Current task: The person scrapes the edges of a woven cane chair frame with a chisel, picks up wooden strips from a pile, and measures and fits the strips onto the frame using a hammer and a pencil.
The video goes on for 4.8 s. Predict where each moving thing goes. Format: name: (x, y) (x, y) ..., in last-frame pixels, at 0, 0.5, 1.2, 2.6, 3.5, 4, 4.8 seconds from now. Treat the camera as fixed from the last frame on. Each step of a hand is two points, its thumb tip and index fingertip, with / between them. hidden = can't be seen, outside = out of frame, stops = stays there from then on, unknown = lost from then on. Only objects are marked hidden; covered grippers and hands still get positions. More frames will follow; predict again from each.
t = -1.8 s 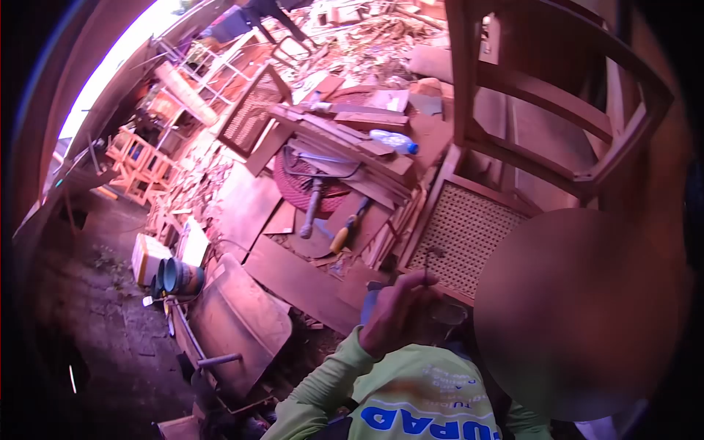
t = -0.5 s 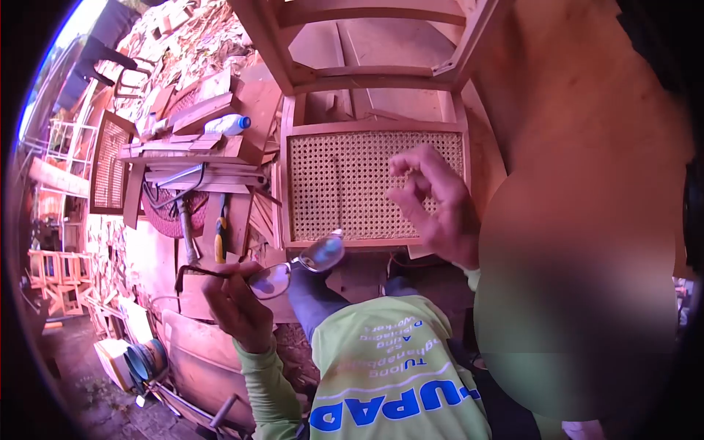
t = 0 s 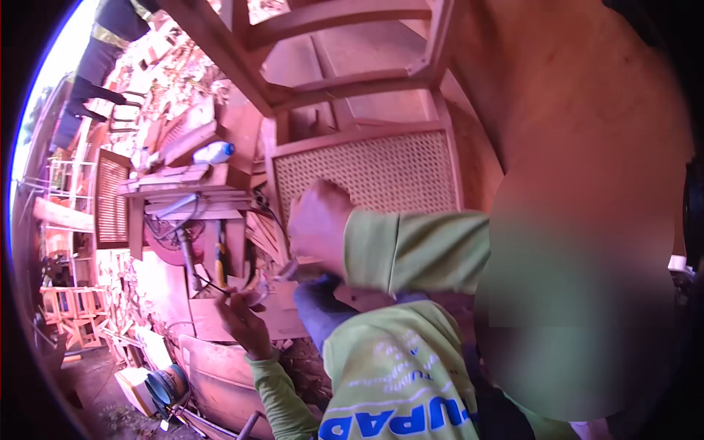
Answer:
thin-framed eyeglasses: (275, 279) (270, 278) (266, 284) outside hidden hidden hidden
left hand: (232, 295)/(234, 287) (227, 296)/(231, 289) (229, 298)/(233, 291) outside (185, 391)/(146, 345) (283, 265)/(277, 256) (287, 264)/(286, 256)
right hand: (319, 232)/(322, 228) (239, 291)/(243, 281) (310, 194)/(314, 192) outside (643, 316)/(643, 178) (388, 135)/(387, 115) (362, 141)/(367, 125)

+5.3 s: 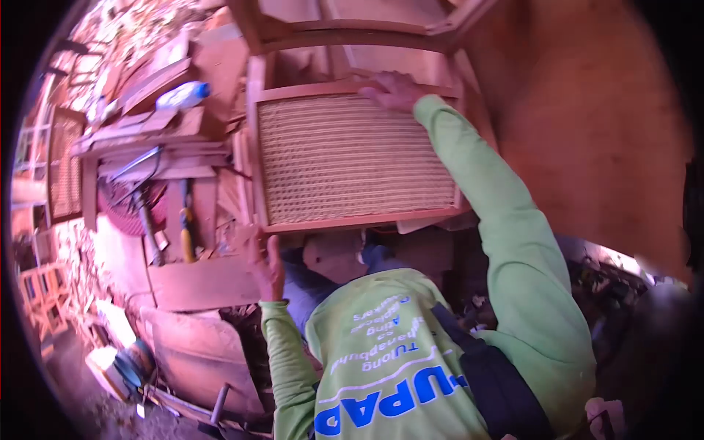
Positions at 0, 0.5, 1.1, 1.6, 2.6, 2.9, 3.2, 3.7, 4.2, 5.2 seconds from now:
chisel with yellow and black handle: (186, 221) (186, 221) (186, 221) (186, 221) (186, 221) (186, 221) (186, 221) (186, 221) (187, 215) (213, 226)
left hand: (273, 236)/(260, 225) (259, 225)/(257, 223) (262, 225)/(261, 223) (264, 224)/(263, 222) (269, 230)/(267, 223) (268, 228)/(266, 222) (267, 228)/(265, 220) (267, 227)/(266, 220) (193, 226)/(180, 216) (197, 240)/(200, 224)
right hand: (360, 94)/(364, 78) (486, 169)/(483, 167) (465, 173)/(471, 163) (453, 12)/(457, 8) (356, 156)/(353, 114) (336, 161)/(328, 125) (302, 227)/(280, 211) (301, 239)/(284, 224) (352, 191)/(362, 155) (371, 171)/(396, 153)

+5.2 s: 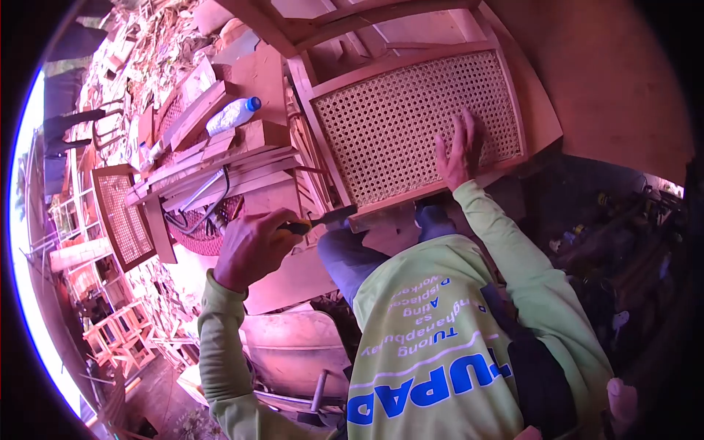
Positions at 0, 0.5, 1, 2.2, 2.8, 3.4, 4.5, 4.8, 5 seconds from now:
chisel with yellow and black handle: (307, 224) (340, 167) (342, 157) (349, 167) (344, 168) (345, 171) (333, 191) (339, 175) (334, 174)
left hand: (294, 241)/(294, 226) (326, 164)/(337, 158) (325, 147)/(339, 142) (334, 162)/(348, 155) (329, 163)/(344, 157) (335, 166)/(341, 164) (317, 190)/(331, 176) (320, 174)/(326, 172) (320, 170)/(330, 163)

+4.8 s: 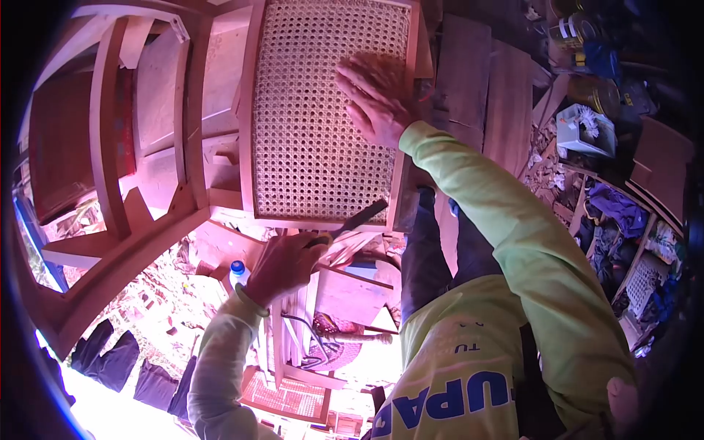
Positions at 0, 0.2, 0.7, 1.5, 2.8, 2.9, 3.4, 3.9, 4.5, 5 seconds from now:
chisel with yellow and black handle: (333, 234) (327, 242) (335, 240) (327, 242) (327, 226) (314, 228) (368, 280) (372, 276) (376, 280) (377, 272)
left hand: (322, 253)/(324, 245) (315, 255)/(314, 242) (323, 258)/(318, 244) (318, 258)/(314, 244) (313, 241)/(314, 234) (309, 250)/(310, 237) (366, 306)/(373, 303) (370, 297)/(372, 295) (374, 300)/(376, 290) (377, 291)/(378, 283)

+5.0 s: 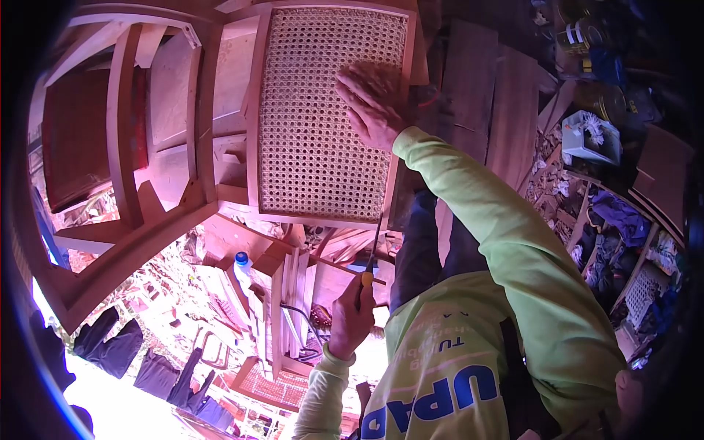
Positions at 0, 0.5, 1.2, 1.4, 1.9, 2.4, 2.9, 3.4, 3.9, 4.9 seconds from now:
chisel with yellow and black handle: (370, 267) (363, 275) (351, 281) (365, 278) (368, 277) (369, 275) (373, 273) (363, 261) (358, 265) (364, 258)
left hand: (368, 285)/(371, 277) (361, 293)/(365, 284) (361, 303)/(350, 293) (368, 299)/(358, 283) (374, 298)/(360, 280) (374, 294)/(361, 277) (378, 295)/(370, 284) (369, 281)/(355, 271) stops

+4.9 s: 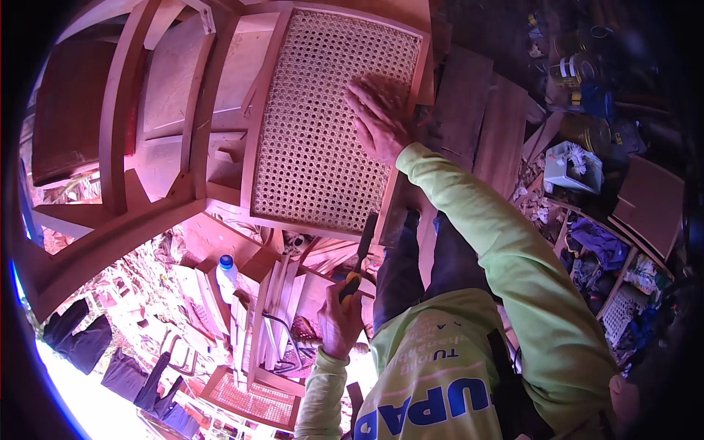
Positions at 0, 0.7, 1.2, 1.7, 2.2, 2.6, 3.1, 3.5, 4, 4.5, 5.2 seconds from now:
chisel with yellow and black handle: (356, 271) (349, 249) (394, 131) (409, 83) (404, 83) (405, 78) (351, 113) (320, 123) (318, 115) (334, 182) (425, 302)
left hand: (357, 293)/(345, 286) (356, 267)/(346, 260) (398, 154)/(390, 136) (410, 102)/(407, 85) (405, 104)/(399, 87) (406, 95)/(402, 77) (362, 129)/(342, 115) (332, 138)/(324, 139) (333, 132)/(307, 121) (354, 191)/(328, 196) (441, 302)/(434, 304)
right hand: (357, 124)/(348, 94) (358, 124)/(350, 95) (444, 46)/(440, 32) (430, 88)/(430, 86) (394, 153)/(397, 146) (400, 157)/(396, 147) (386, 159)/(393, 161) (396, 101)/(397, 88) (353, 80)/(338, 42) (353, 75)/(331, 47) (323, 191)/(282, 190)

